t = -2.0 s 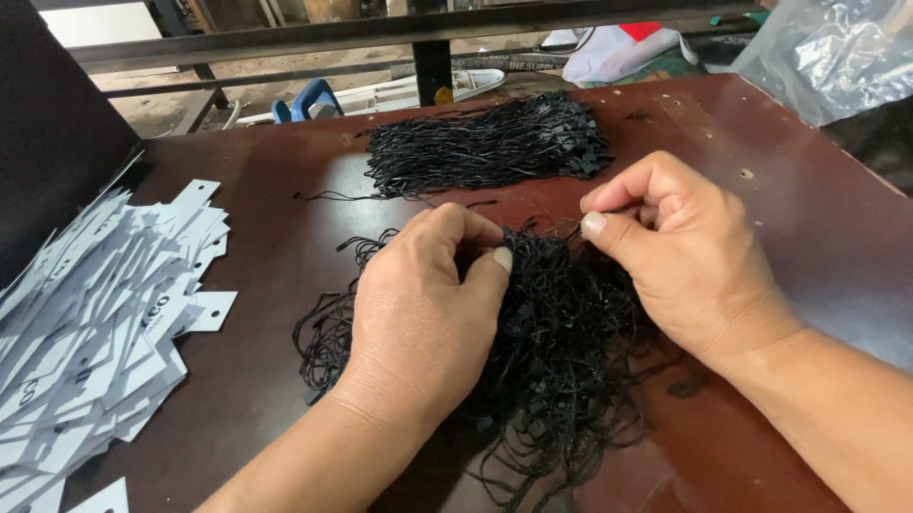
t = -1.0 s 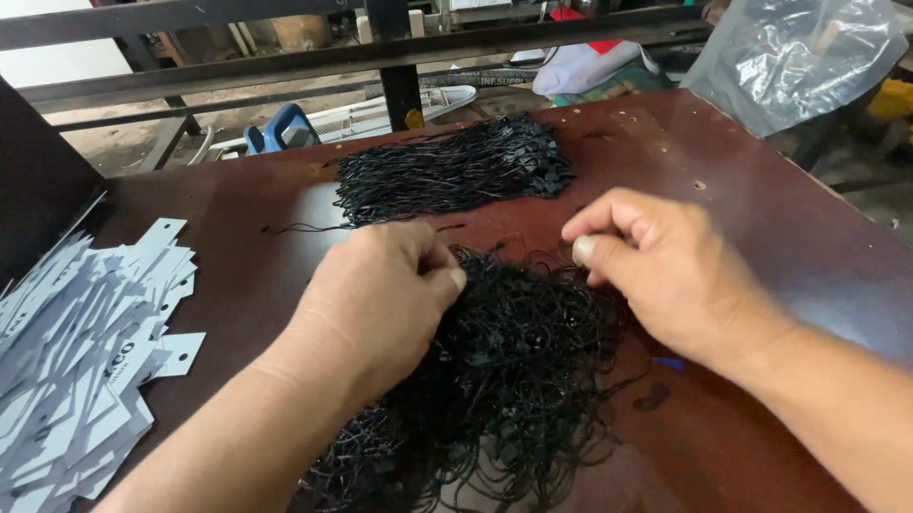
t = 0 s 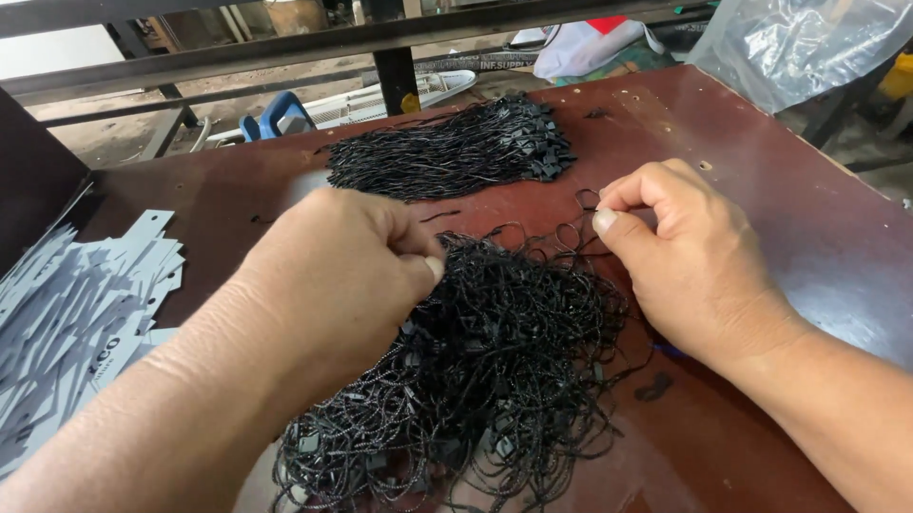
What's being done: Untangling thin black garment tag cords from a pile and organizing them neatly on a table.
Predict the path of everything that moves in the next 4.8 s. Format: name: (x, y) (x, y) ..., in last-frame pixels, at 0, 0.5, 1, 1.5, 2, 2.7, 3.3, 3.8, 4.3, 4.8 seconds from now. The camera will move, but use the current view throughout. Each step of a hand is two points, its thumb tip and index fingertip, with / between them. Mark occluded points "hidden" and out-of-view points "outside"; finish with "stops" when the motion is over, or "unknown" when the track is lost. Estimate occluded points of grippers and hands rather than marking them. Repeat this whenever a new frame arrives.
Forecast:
thin black tag cord: (521, 239) (491, 225) (493, 217) (486, 219) (456, 138) (449, 114) (446, 116) hidden hidden hidden
left hand: (432, 264)/(441, 291) (364, 265)/(355, 285) (358, 228)/(338, 291) (351, 247)/(352, 278) (334, 160)/(338, 176) (352, 138)/(350, 145) (350, 143)/(348, 149) (350, 196)/(366, 206) (433, 287)/(436, 296) (435, 284)/(436, 290)
right hand: (611, 216)/(609, 225) (610, 217)/(610, 224) (633, 202)/(622, 205) (629, 192)/(620, 200) (576, 123)/(574, 130) (543, 89)/(546, 92) (533, 96)/(539, 101) (591, 201)/(577, 195) (578, 321)/(580, 325) (588, 312)/(583, 309)

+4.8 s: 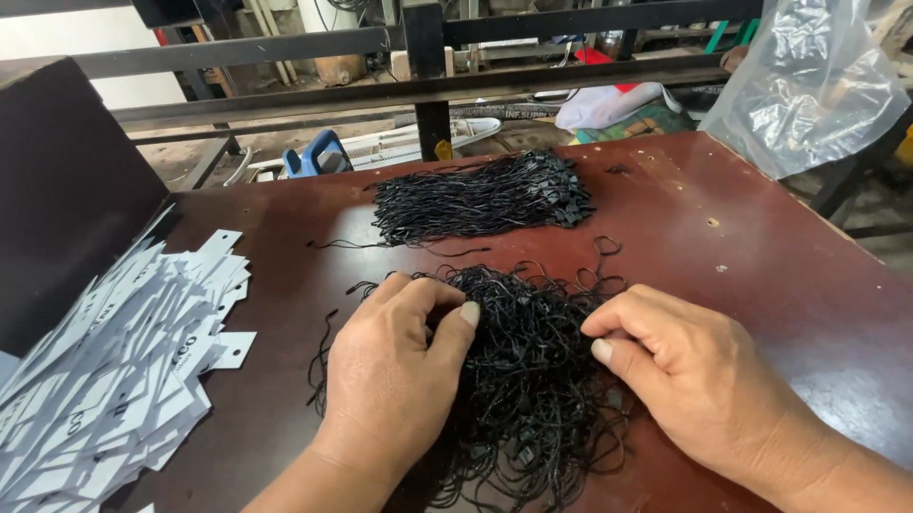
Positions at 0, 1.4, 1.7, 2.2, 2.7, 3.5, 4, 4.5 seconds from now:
thin black tag cord: hidden hidden hidden (548, 286) (559, 284) (557, 276) (576, 286) (569, 286)
left hand: (468, 307)/(466, 313) (469, 317)/(467, 314) (458, 317)/(467, 312) (459, 315)/(467, 312) (458, 310)/(462, 300) (478, 309)/(465, 295) (474, 327)/(464, 317) (476, 322)/(462, 319)
right hand: (601, 341)/(596, 338) (632, 314)/(619, 307) (594, 288)/(573, 272) (590, 286)/(586, 282) (601, 281)/(577, 274) (594, 275)/(568, 269) (608, 287)/(584, 278) (613, 287)/(588, 276)

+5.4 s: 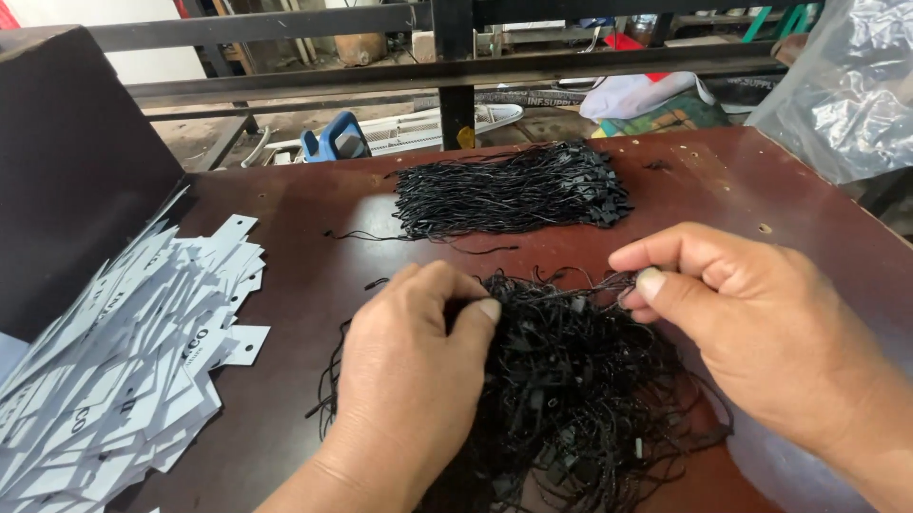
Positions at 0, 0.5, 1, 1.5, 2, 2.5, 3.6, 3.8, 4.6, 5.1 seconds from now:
thin black tag cord: (588, 291) (582, 287) (591, 268) (647, 266) (701, 248) hidden (509, 160) hidden hidden hidden
thin black tag cord: (421, 239) (421, 239) (421, 239) (421, 239) (421, 239) (421, 239) (421, 239) (421, 239) (387, 240) (363, 241)
left hand: (491, 309)/(486, 303) (609, 302)/(604, 290) (528, 278)/(533, 313) (663, 283)/(660, 269) (610, 314)/(611, 344) (565, 331)/(557, 352) (405, 171)/(411, 174) (430, 181)/(435, 174) (463, 196)/(457, 215) (335, 196)/(338, 205)
right hand: (653, 278)/(619, 271) (595, 271)/(593, 276) (676, 253)/(660, 261) (674, 245)/(650, 235) (820, 179)/(792, 185) unknown

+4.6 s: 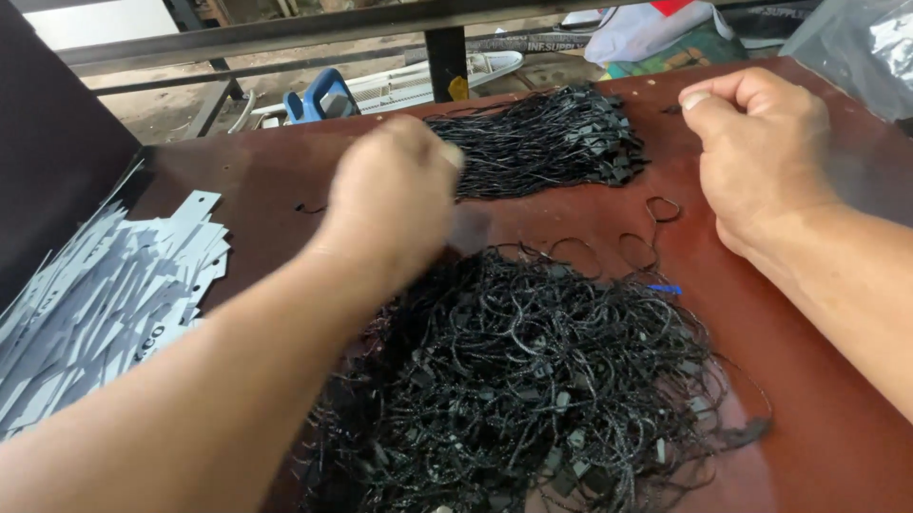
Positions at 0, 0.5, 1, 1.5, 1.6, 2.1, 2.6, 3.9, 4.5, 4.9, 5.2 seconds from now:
thin black tag cord: (366, 214) (337, 214) (417, 143) (470, 171) (491, 181) (541, 228) (524, 234) (506, 127) hidden hidden hidden
thin black tag cord: hidden hidden hidden hidden hidden hidden hidden hidden hidden (653, 247) (672, 259)
left hand: (452, 155)/(447, 178) (296, 162)/(300, 173) (413, 59)/(421, 46) (378, 195)/(386, 172) (375, 202)/(379, 175) (399, 228)/(404, 213) (381, 236)/(395, 234) (375, 149)/(381, 158) (510, 306)/(490, 276) (495, 306)/(485, 309) (490, 296)/(480, 297)
right hand: (695, 104)/(684, 102) (694, 105)/(683, 102) (421, 217)/(438, 200) (550, 138)/(547, 159) (597, 145)/(588, 174) (668, 209)/(646, 195) (675, 218)/(665, 203) (650, 115)/(640, 109) (657, 282)/(634, 262) (691, 235)/(669, 210) (700, 228)/(697, 237)

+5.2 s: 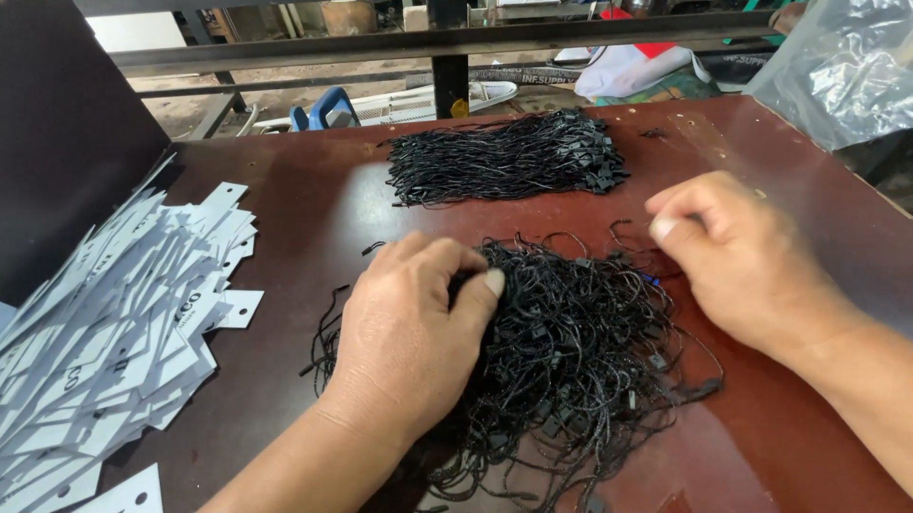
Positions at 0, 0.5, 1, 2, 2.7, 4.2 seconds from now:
thin black tag cord: (642, 254) (670, 228) (654, 203) (630, 248) (599, 166) (511, 140)
left hand: (488, 271)/(479, 275) (453, 194)/(456, 164) (599, 237)/(602, 264) (566, 302)/(542, 311) (574, 193)/(572, 230) (390, 153)/(400, 164)
right hand: (665, 226)/(663, 235) (713, 148)/(709, 145) (719, 98)/(725, 121) (658, 204)/(668, 220) (622, 133)/(604, 134) (629, 138)/(623, 146)

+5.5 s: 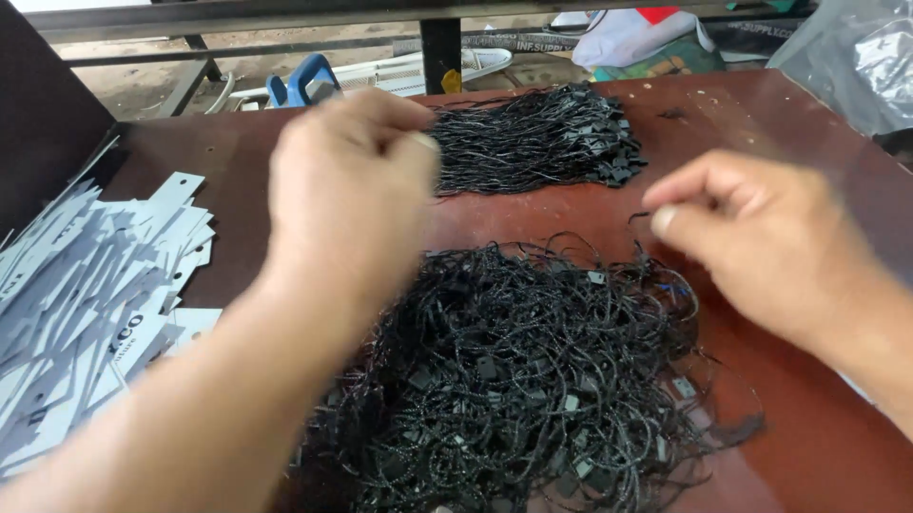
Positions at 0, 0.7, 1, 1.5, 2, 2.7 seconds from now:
thin black tag cord: hidden (636, 282) (674, 265) (681, 262) (680, 250) (690, 262)
left hand: (408, 154)/(438, 142) (531, 256)/(540, 266) (537, 259)/(541, 272) (534, 261)/(537, 274) (536, 262)/(536, 275) (561, 258)/(533, 278)
right hand: (667, 214)/(648, 205) (665, 269)/(654, 272) (708, 251)/(701, 255) (727, 235)/(699, 235) (725, 236)/(731, 225) (734, 221)/(719, 219)

